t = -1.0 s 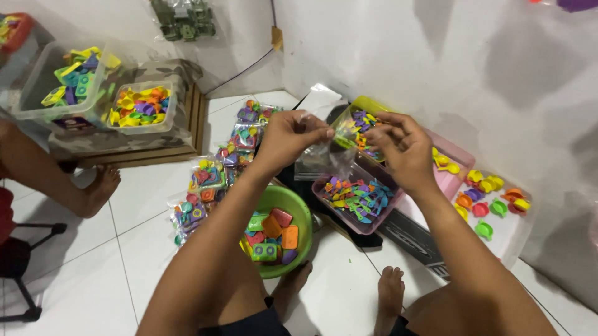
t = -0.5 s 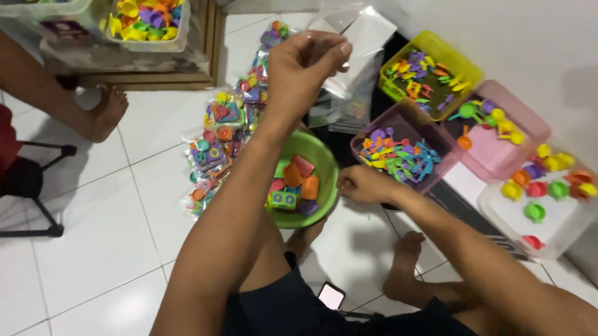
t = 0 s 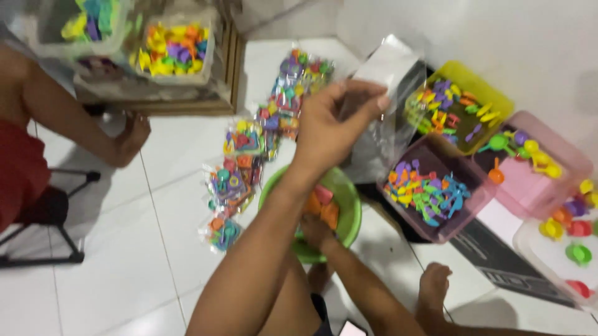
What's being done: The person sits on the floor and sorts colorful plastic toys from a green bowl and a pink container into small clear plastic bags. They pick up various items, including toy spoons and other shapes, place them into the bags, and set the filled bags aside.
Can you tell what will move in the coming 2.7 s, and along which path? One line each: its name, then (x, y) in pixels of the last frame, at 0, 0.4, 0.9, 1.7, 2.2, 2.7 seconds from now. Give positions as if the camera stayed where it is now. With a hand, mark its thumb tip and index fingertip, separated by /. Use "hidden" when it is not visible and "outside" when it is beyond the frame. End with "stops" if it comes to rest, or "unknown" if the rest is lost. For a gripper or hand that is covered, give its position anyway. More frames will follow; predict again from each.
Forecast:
clear plastic bag: (391, 121) (395, 117) (391, 96) (427, 108) (435, 119) (426, 125)
green toy stove with purple burners: (306, 227) (304, 222) (411, 142) (442, 132) (449, 128) (429, 126)
left hand: (390, 103)/(385, 89) (405, 103)/(399, 86) (394, 69)/(391, 63) (427, 61)/(423, 60) (426, 57)/(427, 52) (415, 59)/(415, 57)
right hand: (305, 234)/(301, 216) (303, 229)/(300, 215) (417, 156)/(428, 132) (448, 141)/(450, 133) (457, 130)/(458, 168) (421, 223)/(419, 214)

